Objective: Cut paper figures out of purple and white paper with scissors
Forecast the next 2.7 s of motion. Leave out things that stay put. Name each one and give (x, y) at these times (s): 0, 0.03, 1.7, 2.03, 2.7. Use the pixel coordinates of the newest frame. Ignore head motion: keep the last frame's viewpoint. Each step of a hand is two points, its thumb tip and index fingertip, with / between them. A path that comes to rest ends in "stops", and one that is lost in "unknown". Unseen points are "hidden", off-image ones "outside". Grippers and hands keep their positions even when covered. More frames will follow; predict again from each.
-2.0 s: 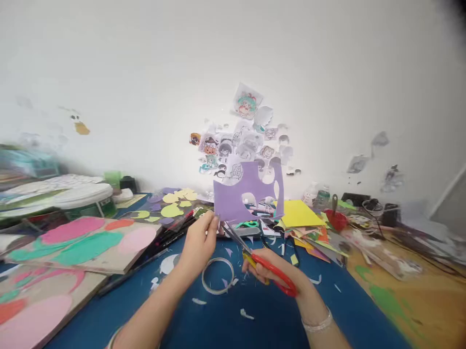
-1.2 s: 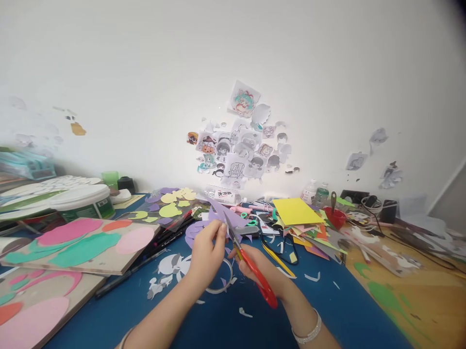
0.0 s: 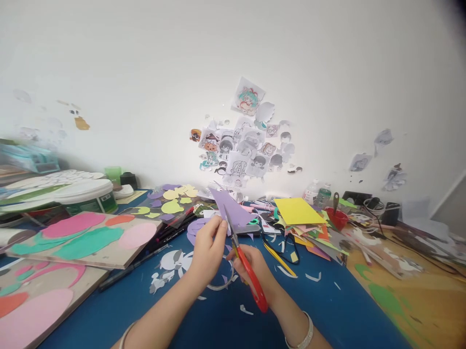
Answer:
purple paper sheet with holes: (233, 210) (233, 210) (236, 215) (237, 215) (241, 217)

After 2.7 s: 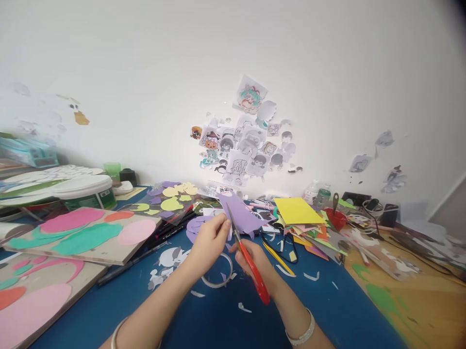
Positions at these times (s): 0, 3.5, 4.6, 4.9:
red and yellow scissors: (246, 255) hidden (271, 231) (268, 230)
purple paper sheet with holes: (241, 215) (254, 228) stops
left hand: (230, 222)/(223, 235) (235, 229)/(228, 238) (231, 223)/(233, 227) (236, 228)/(237, 233)

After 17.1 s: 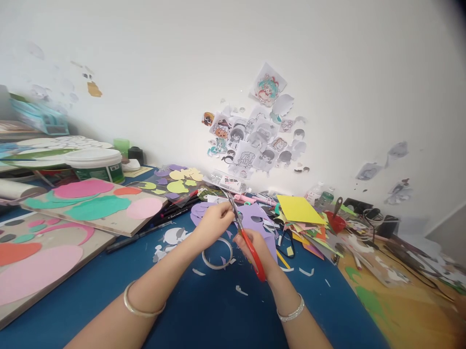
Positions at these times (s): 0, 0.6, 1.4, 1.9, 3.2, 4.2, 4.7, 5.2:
red and yellow scissors: (247, 240) (249, 242) (248, 241) (247, 241) (268, 234) (287, 247) stops
small purple cutout with white template: (231, 209) (231, 210) (233, 210) (230, 210) (228, 202) (248, 222) (249, 220) (241, 217)
left hand: (230, 213)/(226, 218) (228, 210)/(224, 217) (232, 214)/(229, 221) (230, 211)/(222, 218) (231, 203)/(226, 216) (247, 228)/(248, 234) (250, 222)/(250, 234) (240, 213)/(243, 222)

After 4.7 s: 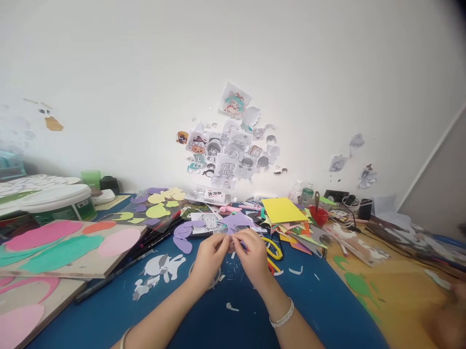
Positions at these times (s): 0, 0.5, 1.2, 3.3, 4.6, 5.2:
small purple cutout with white template: (230, 234) (222, 232) (228, 233) (171, 213) (203, 228) (206, 228)
left hand: (231, 236)/(233, 248) (220, 228)/(225, 236) (224, 230)/(228, 240) (165, 216)/(167, 223) (206, 228)/(204, 234) (207, 230)/(208, 226)
right hand: (237, 237)/(230, 240) (259, 224)/(254, 229) (233, 235)/(232, 235) unknown

